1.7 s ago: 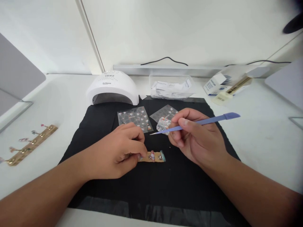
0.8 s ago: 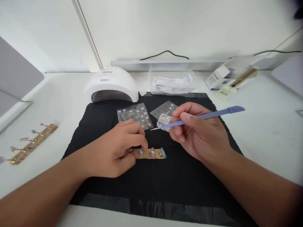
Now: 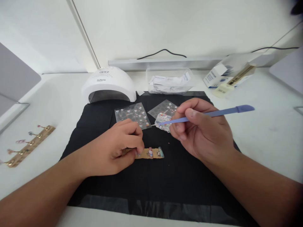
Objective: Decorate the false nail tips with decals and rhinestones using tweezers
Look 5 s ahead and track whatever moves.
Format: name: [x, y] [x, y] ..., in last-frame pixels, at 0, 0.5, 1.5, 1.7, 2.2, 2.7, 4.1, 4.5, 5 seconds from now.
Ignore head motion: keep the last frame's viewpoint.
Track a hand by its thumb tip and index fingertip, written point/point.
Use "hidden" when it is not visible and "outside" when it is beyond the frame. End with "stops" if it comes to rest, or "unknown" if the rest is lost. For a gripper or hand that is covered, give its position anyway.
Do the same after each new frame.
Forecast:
purple tweezers: [203, 115] [202, 115] [211, 113] [213, 111] [205, 124] [185, 131] [161, 125] [202, 122] hidden
clear sheet of red and white decals: [132, 117] [132, 117] [132, 117] [132, 117] [132, 117] [132, 117] [132, 117] [142, 103] [140, 91]
left hand: [132, 148]/[140, 158] [131, 148]/[140, 158] [131, 149]/[141, 157] [124, 135]/[136, 138] [121, 124]/[124, 110] [129, 135]/[127, 108] [127, 132]/[132, 111] [120, 114]/[113, 86] [125, 123]/[119, 91]
right hand: [181, 107]/[182, 113] [180, 107]/[181, 113] [197, 100]/[195, 108] [200, 100]/[200, 107] [191, 113]/[186, 121] [171, 125]/[164, 134] [152, 119]/[143, 122] [186, 112]/[170, 110] unknown

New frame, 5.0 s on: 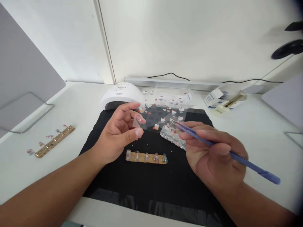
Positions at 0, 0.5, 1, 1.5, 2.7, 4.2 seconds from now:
purple tweezers: [220, 149] [221, 170] [219, 163] [212, 167] [220, 171] [218, 175]
clear sheet of red and white decals: [160, 111] [156, 118] [163, 122] [154, 121] [153, 129] [154, 129]
left hand: [145, 130]/[142, 108] [148, 138]/[145, 128] [146, 140]/[144, 116] [147, 143]/[152, 130] [151, 150]/[160, 141] [151, 150]/[159, 143]
right hand: [223, 145]/[202, 133] [213, 171]/[193, 153] [210, 162]/[190, 148] [198, 164]/[183, 148] [200, 166]/[183, 163] [192, 168]/[182, 164]

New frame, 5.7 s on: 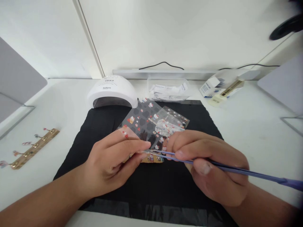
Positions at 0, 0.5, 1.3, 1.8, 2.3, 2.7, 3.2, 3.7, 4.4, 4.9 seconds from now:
purple tweezers: [223, 168] [225, 163] [222, 177] [219, 178] [218, 178] [218, 176] [215, 172] [219, 169] [226, 169] [221, 152]
clear sheet of red and white decals: [145, 125] [145, 124] [143, 125] [145, 127] [144, 128] [144, 128] [144, 130] [145, 127] [144, 123] [129, 112]
left hand: [141, 151]/[150, 144] [141, 152]/[149, 147] [142, 154]/[152, 145] [145, 155]/[152, 148] [146, 155]/[151, 149] [147, 157]/[149, 150] [147, 155]/[149, 149] [146, 158]/[151, 146] [135, 151]/[146, 132] [116, 119]/[113, 107]
right hand: [194, 162]/[176, 162] [195, 159]/[176, 161] [194, 169]/[177, 168] [199, 170]/[179, 170] [190, 178]/[179, 174] [189, 174]/[178, 173] [189, 168]/[176, 169] [192, 162]/[174, 160] [195, 160]/[178, 157] [195, 144]/[181, 144]

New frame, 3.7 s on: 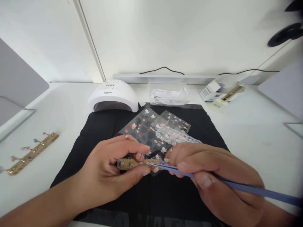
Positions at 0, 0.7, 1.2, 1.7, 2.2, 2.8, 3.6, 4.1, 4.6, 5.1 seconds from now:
purple tweezers: [225, 183] [233, 183] [226, 163] [221, 169] [222, 170] [224, 166] [226, 165] [227, 165] [220, 165] [200, 174]
clear sheet of red and white decals: [146, 134] [145, 129] [130, 118] stops
small white decal: [148, 163] [147, 169] [150, 160] [145, 163] [144, 164] [147, 160] [150, 160] [151, 160] [146, 161] [134, 162]
left hand: [147, 166]/[152, 153] [135, 158]/[147, 139] [117, 124]/[114, 112] [142, 160]/[142, 166] [143, 163]/[137, 170] [141, 161]/[143, 164] [142, 162]/[144, 164] [141, 165]/[144, 167] [130, 162]/[135, 153] [123, 169]/[129, 159]
right hand: [196, 173]/[177, 171] [199, 171]/[182, 168] [199, 153]/[184, 153] [190, 160]/[175, 161] [199, 168]/[181, 166] [202, 161]/[185, 160] [200, 155]/[186, 156] [204, 154]/[189, 158] [193, 156]/[181, 160] [166, 161]/[155, 165]

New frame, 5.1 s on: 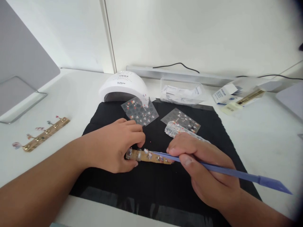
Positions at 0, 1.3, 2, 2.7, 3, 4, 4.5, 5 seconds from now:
purple tweezers: [219, 170] [194, 162] [192, 159] [193, 159] [193, 159] [197, 155] [222, 140] [216, 139]
small white decal: [147, 152] [136, 156] stops
left hand: [132, 158]/[138, 150] [134, 161]/[131, 154] [133, 160]/[130, 154] [131, 159]/[131, 154] [133, 153]/[131, 154] [134, 153]/[135, 155] [132, 154]/[135, 163] [131, 154]/[136, 163]
right hand: [180, 155]/[170, 157] [161, 150]/[153, 150] [162, 147]/[155, 150] [163, 148]/[155, 151] [162, 147]/[155, 151] [165, 146]/[158, 147] [202, 132]/[195, 129] [195, 129]/[191, 128]

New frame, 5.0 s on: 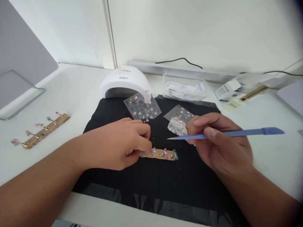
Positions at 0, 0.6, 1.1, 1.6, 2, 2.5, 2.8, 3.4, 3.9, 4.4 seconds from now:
purple tweezers: [226, 134] [225, 132] [225, 133] [224, 133] [222, 130] [220, 130] [219, 131] [218, 132] [240, 148] [252, 146]
clear sheet of red and white decals: [143, 107] [143, 107] [143, 107] [143, 107] [143, 107] [143, 107] [143, 107] [145, 108] [156, 114] [162, 107]
left hand: [135, 150]/[140, 160] [135, 150]/[140, 159] [136, 148]/[141, 157] [134, 150]/[139, 158] [135, 150]/[140, 158] [125, 109]/[127, 103] [127, 109]/[128, 88] [137, 109]/[135, 103] [146, 111]/[141, 111] [144, 113]/[147, 107]
right hand: [203, 125]/[198, 124] [206, 125]/[200, 122] [205, 125]/[198, 123] [203, 125]/[196, 123] [208, 121]/[199, 121] [203, 120]/[199, 125] [201, 121]/[200, 128] [204, 122]/[193, 129] [221, 137]/[209, 137] [240, 137]/[222, 136]

